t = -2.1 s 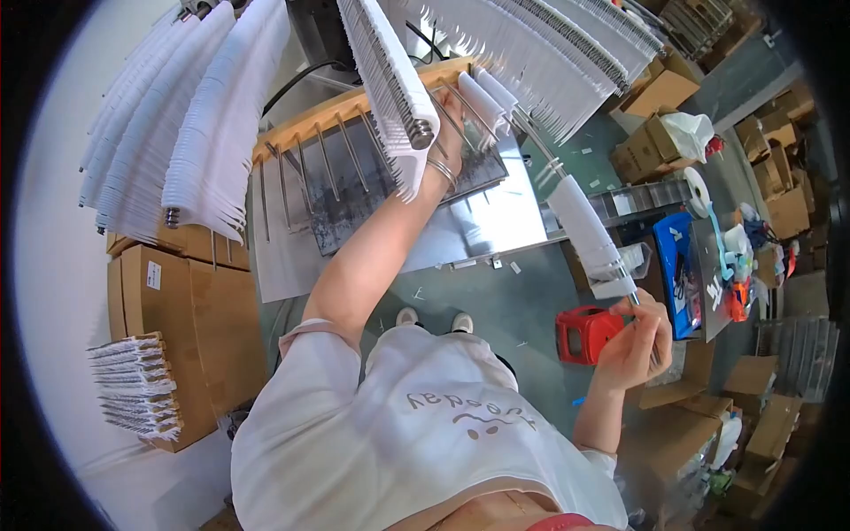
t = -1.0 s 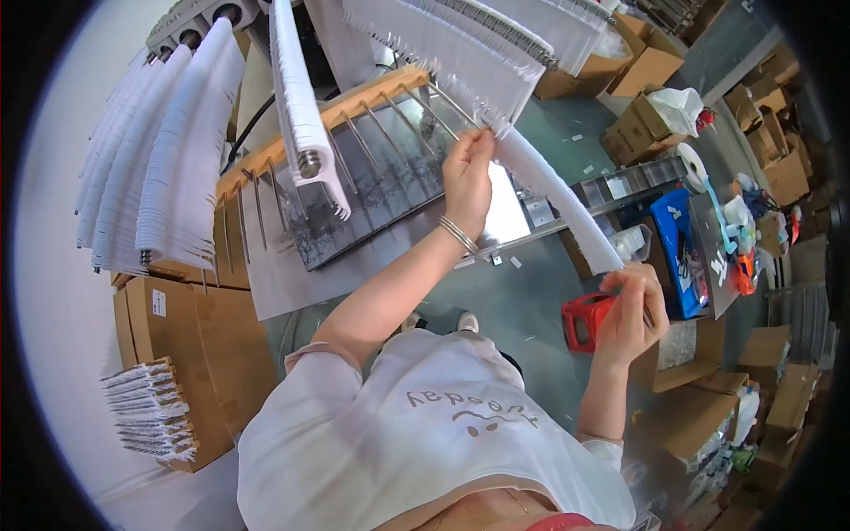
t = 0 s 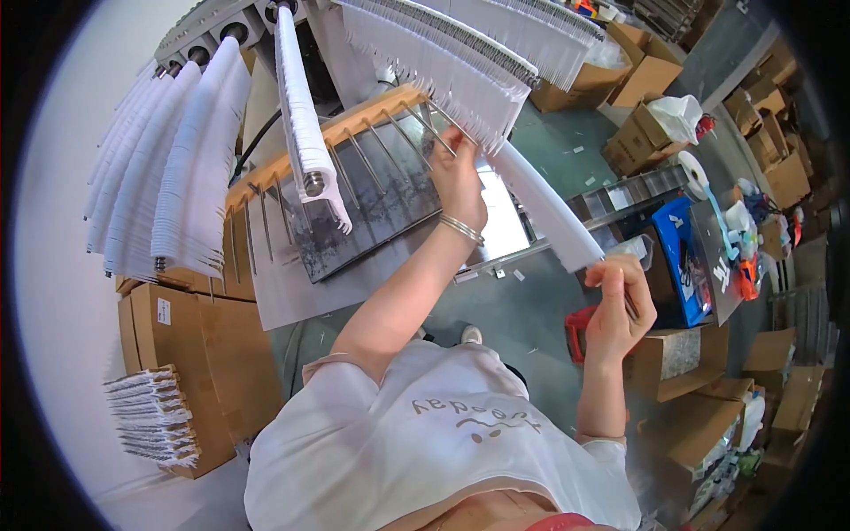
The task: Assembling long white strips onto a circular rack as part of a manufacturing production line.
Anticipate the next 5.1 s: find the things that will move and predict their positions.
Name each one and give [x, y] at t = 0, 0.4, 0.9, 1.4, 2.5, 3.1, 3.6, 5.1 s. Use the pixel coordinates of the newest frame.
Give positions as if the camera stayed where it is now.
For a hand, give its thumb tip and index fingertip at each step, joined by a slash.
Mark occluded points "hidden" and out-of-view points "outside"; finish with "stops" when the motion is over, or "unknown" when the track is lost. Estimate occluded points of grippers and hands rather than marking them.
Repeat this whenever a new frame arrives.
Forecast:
long metal transfer rod: [558, 203] [604, 245] [590, 330] [610, 282] [624, 43] outside outside outside
bunch of white strips: [546, 207] [600, 241] [601, 318] [619, 277] [636, 39] outside outside outside
left hand: [466, 132]/[463, 125] [523, 148]/[532, 154] [627, 243]/[628, 253] [611, 260]/[600, 263] [579, 45]/[574, 27] outside outside [545, 17]/[540, 6]
right hand: [612, 269]/[600, 273] [646, 333]/[640, 335] [641, 303]/[644, 289] [640, 201]/[633, 206] [677, 43]/[671, 41] outside outside outside

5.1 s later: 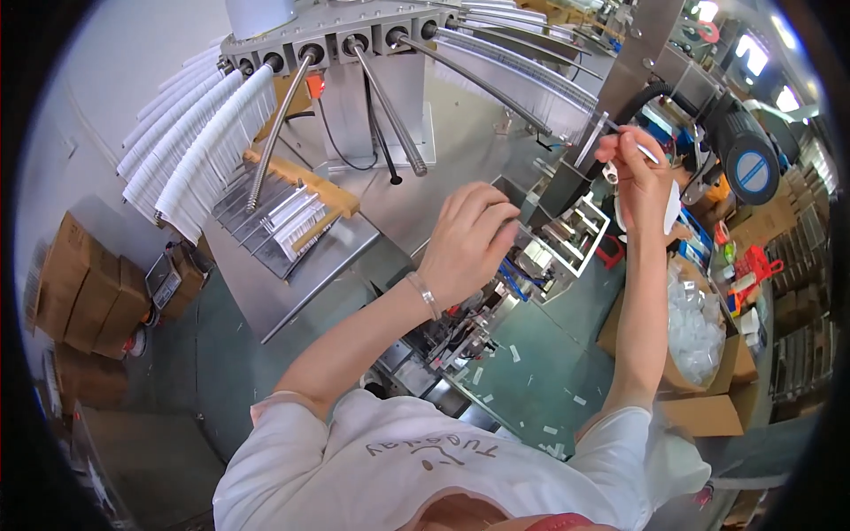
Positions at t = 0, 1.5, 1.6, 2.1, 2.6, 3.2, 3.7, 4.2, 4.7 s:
long metal transfer rod: [622, 133] [652, 287] [590, 324] [296, 370] [243, 338] [224, 309] [220, 318] [233, 329] [231, 373]
bunch of white strips: hidden hidden hidden hidden hidden hidden [216, 331] [232, 326] [234, 362]
left hand: [510, 227]/[513, 208] [605, 321]/[607, 281] [595, 366]/[617, 304] [299, 341]/[305, 323] [252, 293]/[261, 260] [350, 214]/[357, 218] [254, 289]/[266, 295] [322, 208]/[348, 212] [262, 279]/[269, 303]
right hand: [630, 137]/[619, 126] [703, 326]/[695, 312] [662, 349]/[653, 335] [230, 428]/[244, 423] [169, 403]/[201, 400] [164, 341]/[175, 343] [158, 346]/[175, 350] [182, 350]/[188, 350] [160, 399]/[178, 400]

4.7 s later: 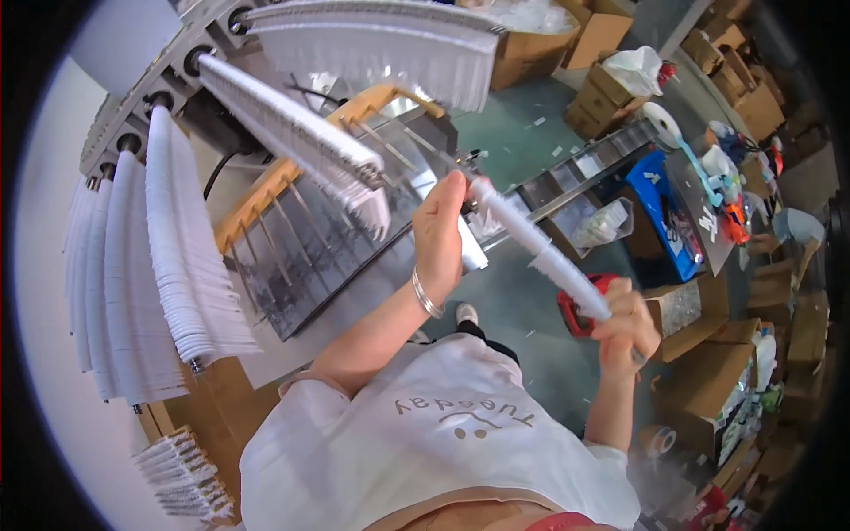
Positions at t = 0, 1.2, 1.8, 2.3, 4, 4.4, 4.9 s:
long metal transfer rod: [551, 256] [295, 219] [288, 213] [288, 213] hidden hidden hidden
bunch of white strips: [539, 248] [320, 241] stops
wooden rack with metal pegs: [295, 166] [295, 166] [309, 151] [359, 141] [253, 513] [164, 457] [140, 407]
left hand: [452, 180]/[477, 186] [243, 272]/[251, 264] [240, 249]/[249, 241] [251, 226]/[263, 218] outside outside [374, 509]/[380, 503]
right hand: [618, 338]/[600, 331] [354, 194]/[350, 187] [417, 57]/[385, 83] [410, 80]/[414, 70] [358, 449]/[370, 451] [200, 389]/[210, 396] [167, 348]/[176, 358]

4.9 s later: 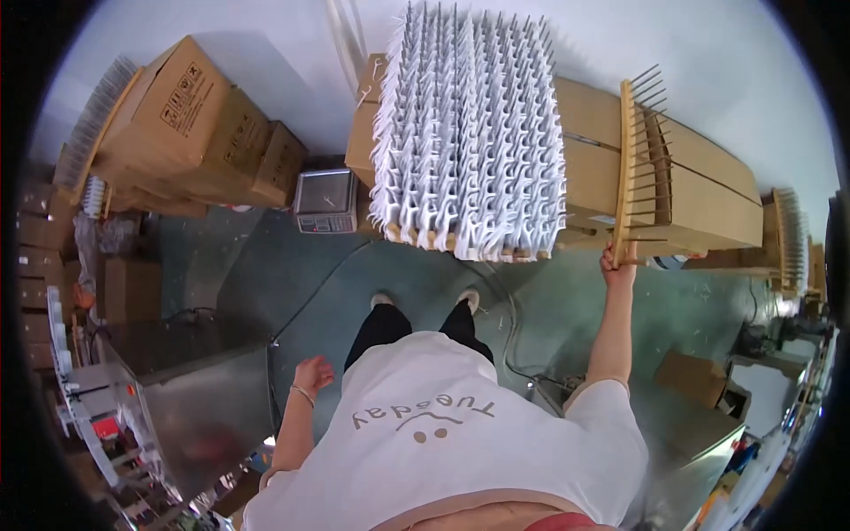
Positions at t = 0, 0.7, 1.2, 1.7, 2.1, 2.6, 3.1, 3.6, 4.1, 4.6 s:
wooden rack with metal pegs: [630, 173] hidden hidden hidden [645, 184] stops
wooden peg rack full of white strips: hidden hidden [568, 110] [624, 217] [527, 379] [383, 465] [345, 514] outside outside outside
left hand: [318, 357]/[322, 357] [365, 364]/[372, 367] [351, 357]/[359, 362] [313, 263]/[325, 273] [543, 298]/[505, 361] [461, 493]/[431, 489] outside outside outside outside
right hand: [637, 242]/[619, 239] [511, 188]/[502, 178] [457, 167]/[449, 168] [585, 292]/[578, 289] [471, 464]/[459, 453] [333, 513]/[325, 500] outside outside outside outside

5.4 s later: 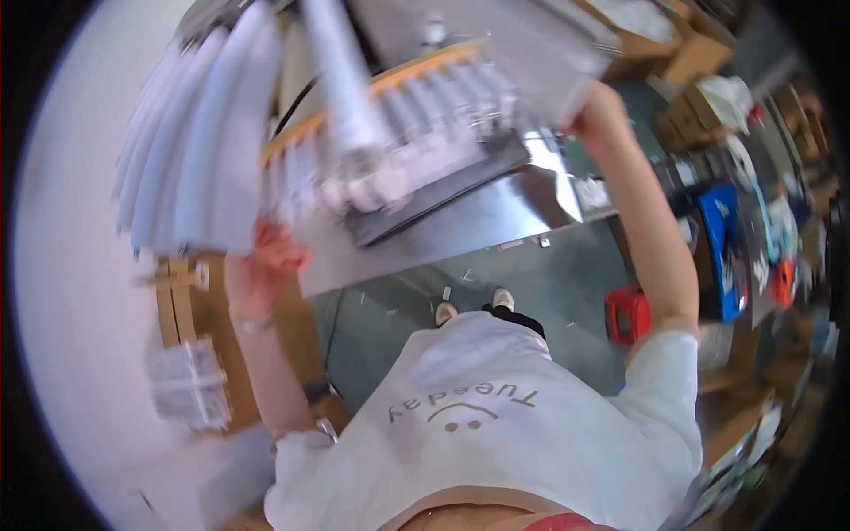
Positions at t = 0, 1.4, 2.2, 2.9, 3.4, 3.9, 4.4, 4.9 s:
long metal transfer rod: hidden hidden [422, 168] [409, 333] [355, 364] [315, 316] [305, 300] [385, 416]
bunch of white strips: [432, 166] hidden [423, 179] [397, 342] [350, 369] [294, 327] [298, 307] [374, 402]
left hand: [244, 226]/[266, 224] [319, 254]/[350, 250] [345, 219]/[341, 199] [309, 295]/[319, 283] [288, 279]/[314, 269] [287, 253]/[302, 238] [276, 222]/[283, 208] [297, 278]/[322, 280]
right hand: [569, 75]/[567, 87] [607, 99]/[584, 93] [491, 151]/[489, 143] [489, 375]/[498, 371] [411, 458]/[418, 438] [328, 419]/[344, 412] [336, 405]/[348, 399] [400, 497]/[400, 487]

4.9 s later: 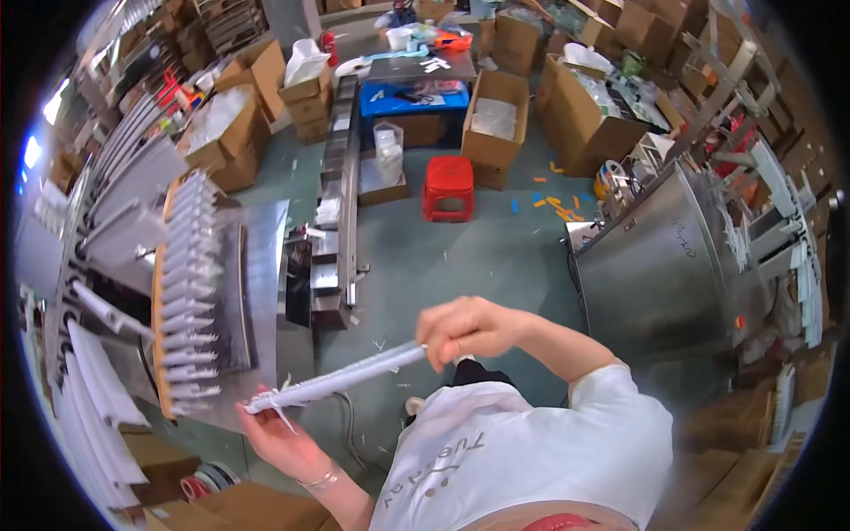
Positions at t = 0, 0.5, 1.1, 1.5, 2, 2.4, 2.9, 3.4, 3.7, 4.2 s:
long metal transfer rod: [356, 370] [481, 281] [445, 228] [405, 167] [422, 103] [439, 84] [457, 63] [456, 51] [463, 48] [458, 37]
bunch of white strips: [343, 378] [478, 262] [450, 216] [410, 158] [424, 99] [442, 85] [465, 61] [459, 53] [466, 52] [457, 41]
left hand: [236, 411]/[248, 396] [431, 205]/[445, 213] [433, 149]/[445, 155] [392, 104]/[410, 106] [398, 57]/[420, 61] [411, 58]/[411, 66] [443, 79]/[441, 76] [407, 70]/[407, 72] [407, 62]/[407, 59] [402, 43]/[399, 40]
right hand: [442, 362]/[441, 368] [529, 365]/[525, 348] [436, 139]/[431, 152] [406, 101]/[399, 107] [409, 63]/[404, 67] [432, 49]/[428, 52] [464, 46]/[459, 49] [489, 36]/[486, 37] [505, 37]/[502, 38] [502, 35]/[499, 35]

